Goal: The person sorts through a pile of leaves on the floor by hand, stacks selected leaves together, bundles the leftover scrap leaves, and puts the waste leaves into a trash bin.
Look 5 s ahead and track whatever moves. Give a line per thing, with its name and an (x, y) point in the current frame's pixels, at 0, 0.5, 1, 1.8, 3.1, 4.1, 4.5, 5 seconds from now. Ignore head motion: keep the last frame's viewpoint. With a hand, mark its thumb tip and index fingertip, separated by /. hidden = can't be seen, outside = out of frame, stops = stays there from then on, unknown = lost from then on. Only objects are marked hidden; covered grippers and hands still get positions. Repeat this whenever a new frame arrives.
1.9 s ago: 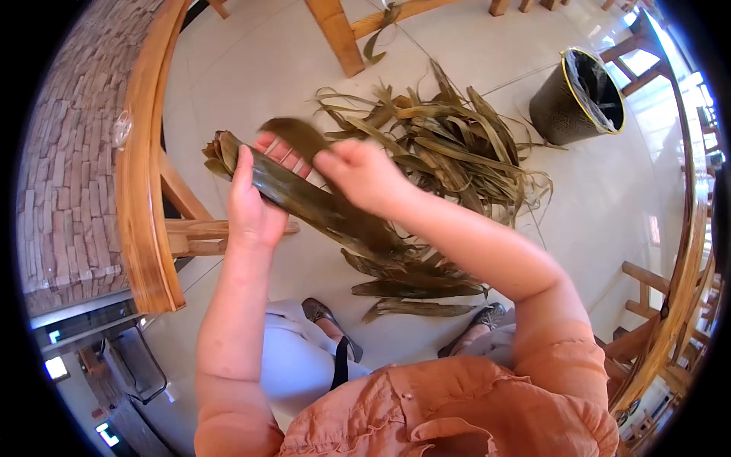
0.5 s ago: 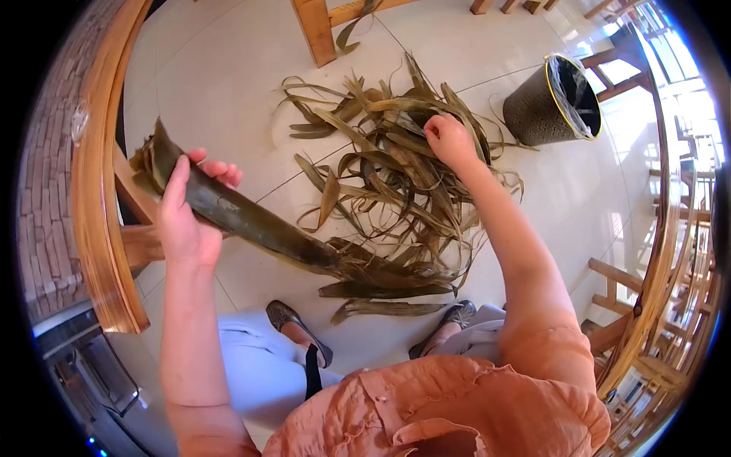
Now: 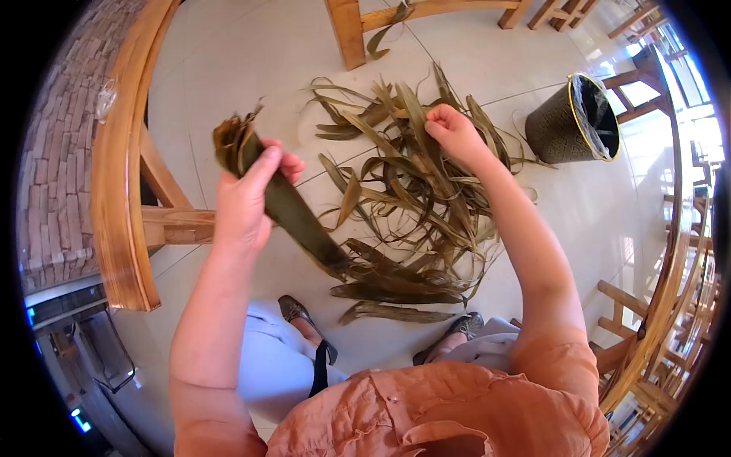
stack of long green leaves: (280, 200) (269, 201) (258, 200) (251, 208) (275, 197) (249, 218) (256, 221) (263, 216)
narrow olive leaf: (420, 131) (296, 162) (292, 162) (304, 167) (311, 216) hidden hidden hidden
broad glossy green leaf: hidden hidden hidden hidden hidden hidden (383, 164) (295, 178)
left hand: (273, 149)/(275, 144) (262, 144)/(256, 143) (237, 141)/(236, 142) (227, 139)/(229, 147) (239, 138)/(271, 122) (213, 153)/(234, 144) (243, 153)/(252, 153) (244, 145)/(246, 142)
right hand: (427, 125)/(427, 122) (318, 182)/(319, 181) (325, 191)/(337, 189) (374, 110)/(369, 110) (295, 211)/(297, 201) (413, 177)/(412, 165) (396, 162)/(387, 158) (350, 191)/(342, 177)

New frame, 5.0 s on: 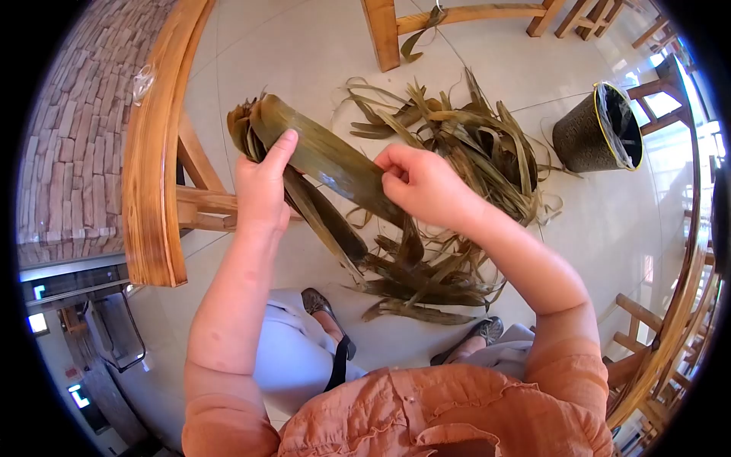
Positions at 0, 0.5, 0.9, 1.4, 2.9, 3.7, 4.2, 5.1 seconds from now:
stack of long green leaves: (303, 200) (322, 208) (328, 203) (320, 187) (285, 180) (295, 183) (298, 189) (267, 184)
broad glossy green leaf: (337, 166) (363, 185) (351, 197) (323, 184) hidden hidden hidden hidden
ragged yellow-brown leaves: hidden hidden hidden hidden hidden (432, 136) (413, 127) hidden
left hand: (290, 131)/(290, 129) (277, 119)/(323, 129) (275, 124)/(338, 127) (273, 124)/(305, 113) (184, 131)/(203, 108) (237, 120)/(258, 110) (260, 123)/(278, 119) (219, 130)/(234, 120)
right hand: (389, 182)/(382, 169) (360, 169)/(361, 173) (344, 184)/(339, 183) (338, 209)/(338, 206) (473, 173)/(473, 166) (437, 145)/(435, 132) (416, 145)/(407, 142) (473, 184)/(469, 177)

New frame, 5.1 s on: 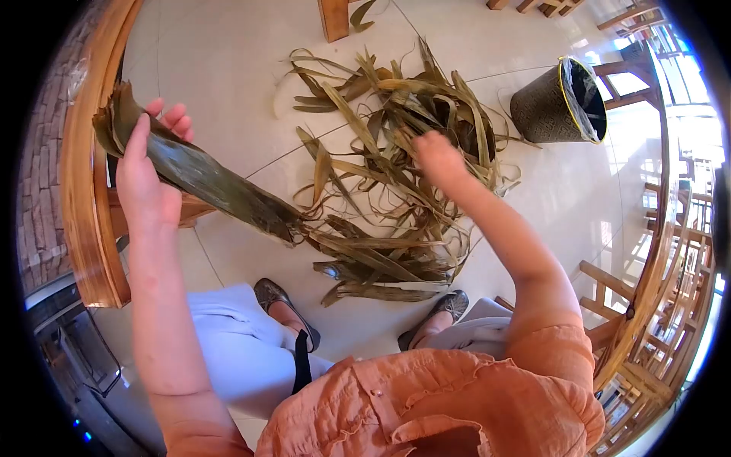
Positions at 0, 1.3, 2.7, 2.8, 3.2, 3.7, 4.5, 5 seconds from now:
stack of long green leaves: (200, 174) (246, 184) (202, 175) (200, 173) (214, 164) (244, 172) (251, 174) (210, 184)
long pale green leaf: hidden (289, 139) (278, 120) (279, 115) (287, 130) (283, 123) (259, 169) hidden
left hand: (144, 118)/(161, 104) (234, 110)/(234, 118) (156, 108)/(151, 110) (151, 109)/(146, 111) (185, 96)/(179, 93) (187, 99)/(211, 95) (194, 107)/(228, 93) (150, 120)/(173, 109)
right hand: (427, 155)/(423, 149) (322, 138)/(323, 135) (402, 142)/(386, 137) (413, 140)/(398, 131) (418, 100)/(398, 71) (304, 144)/(307, 134) (283, 189)/(280, 206) (434, 144)/(431, 142)

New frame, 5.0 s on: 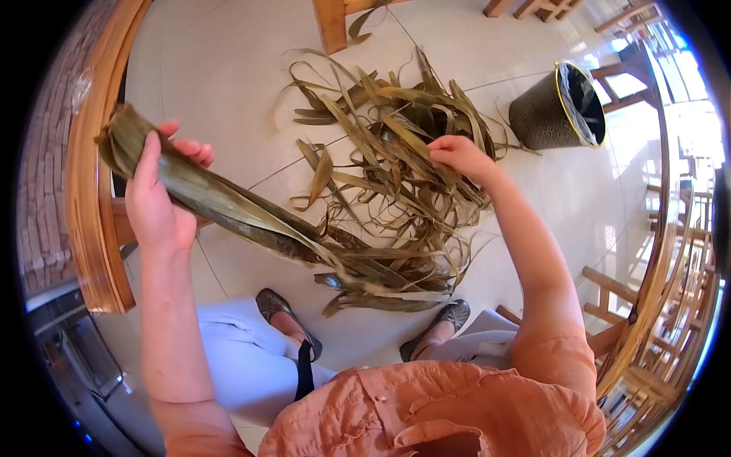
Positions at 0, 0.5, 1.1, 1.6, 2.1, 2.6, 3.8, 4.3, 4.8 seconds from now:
stack of long green leaves: (211, 197) (211, 200) (205, 184) (246, 178) (264, 190) (274, 219) (247, 219) (224, 211) (236, 221)
slim yellow-green leaf: hidden hidden hidden (356, 131) (314, 138) (300, 175) (273, 202) hidden hidden
left hand: (153, 135)/(175, 124) (162, 134)/(184, 125) (177, 135)/(197, 131) (226, 127)/(244, 127) (262, 119)/(260, 126) (278, 149)/(274, 151) (207, 146)/(228, 139) (182, 146)/(199, 143) (206, 151)/(221, 147)
right hand: (432, 155)/(429, 152) (361, 285)/(365, 289) (348, 144)/(341, 130) (369, 171)/(375, 157) (332, 197)/(322, 192) (299, 189)/(299, 182) (308, 214)/(285, 208) (424, 144)/(424, 137) (422, 152)/(421, 146)

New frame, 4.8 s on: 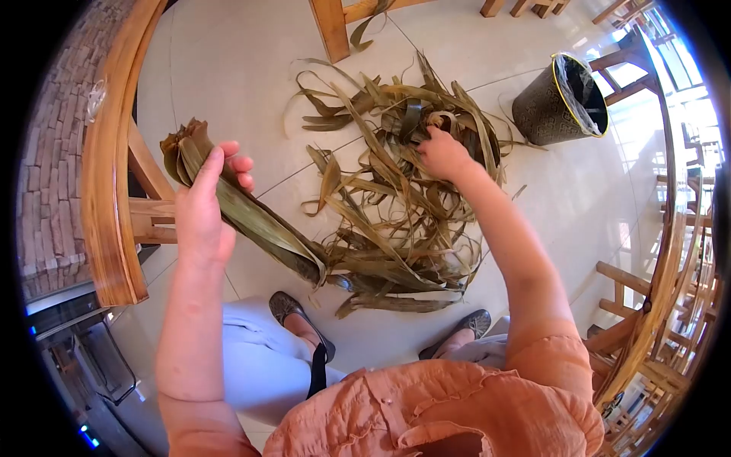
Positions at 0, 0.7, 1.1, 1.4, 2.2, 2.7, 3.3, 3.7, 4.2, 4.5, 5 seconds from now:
stack of long green leaves: (246, 214) (237, 208) (191, 198) (199, 205) (204, 200) (220, 197) (227, 202) (235, 205) (222, 206) (217, 203) (253, 199)
pile of loose scrap leaves: (411, 160) (411, 160) (411, 160) (411, 160) (416, 157) (423, 161) (452, 139) (488, 114) (419, 151) (419, 151) (426, 162)
wide split green leaf: hidden (394, 130) (380, 264) hidden hidden hidden hidden hidden hidden hidden hidden
left hand: (218, 150)/(232, 147) (203, 142)/(221, 138) (147, 148)/(159, 137) (160, 155)/(172, 145) (176, 157)/(189, 149) (186, 148)/(198, 140) (193, 154)/(205, 145) (201, 149)/(216, 142) (198, 166)/(213, 160) (190, 166)/(205, 158) (223, 153)/(238, 148)
right hand: (426, 151)/(425, 146) (424, 140)/(400, 107) (392, 262)/(373, 248) (406, 198)/(401, 181) (452, 123)/(453, 104) (402, 224)/(395, 204) (484, 142)/(485, 123) (542, 87)/(547, 54) (358, 138)/(349, 131) (377, 130)/(384, 108) (390, 196)/(379, 187)

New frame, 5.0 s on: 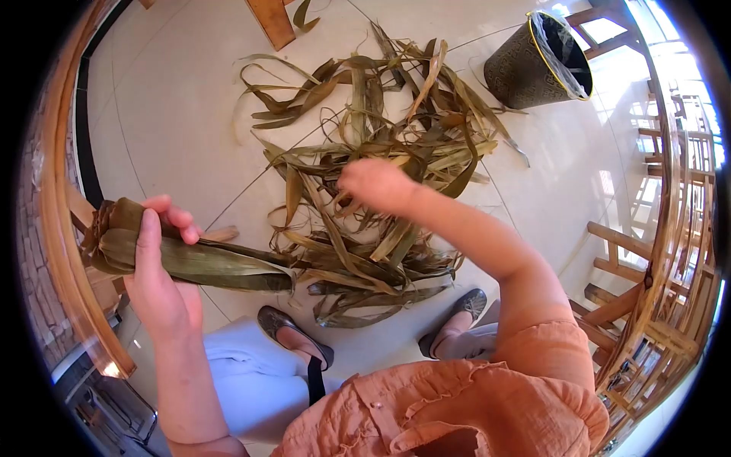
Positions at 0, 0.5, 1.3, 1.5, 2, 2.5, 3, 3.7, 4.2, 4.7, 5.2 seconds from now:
stack of long green leaves: (194, 257) (196, 253) (216, 252) (212, 250) (205, 254) (219, 242) (180, 242) (31, 232) (93, 261) stops
pile of loose scrap leaves: (394, 154) (379, 173) (379, 173) (379, 173) (379, 173) (379, 173) (379, 173) (379, 173) (379, 173) (379, 173) (393, 180)
dark olive leaf strip: hidden (403, 118) (218, 210) (219, 196) (243, 179) stops
flat olive leaf: hidden hidden hidden hidden (455, 158) (365, 74) hidden hidden hidden hidden hidden
left hand: (146, 214)/(162, 200) (154, 220)/(171, 203) (179, 204)/(172, 192) (174, 203)/(165, 192) (183, 215)/(191, 202) (168, 216)/(179, 199) (112, 225)/(127, 201) unknown
right hand: (360, 192)/(346, 184) (420, 128)/(425, 121) (273, 253)/(263, 237) (291, 228)/(280, 221) (421, 177)/(425, 170) (433, 103)/(418, 91) (409, 142)/(397, 123) (384, 205)/(374, 189) (434, 181)/(424, 170) (501, 111)/(513, 105) (459, 107)/(472, 96)

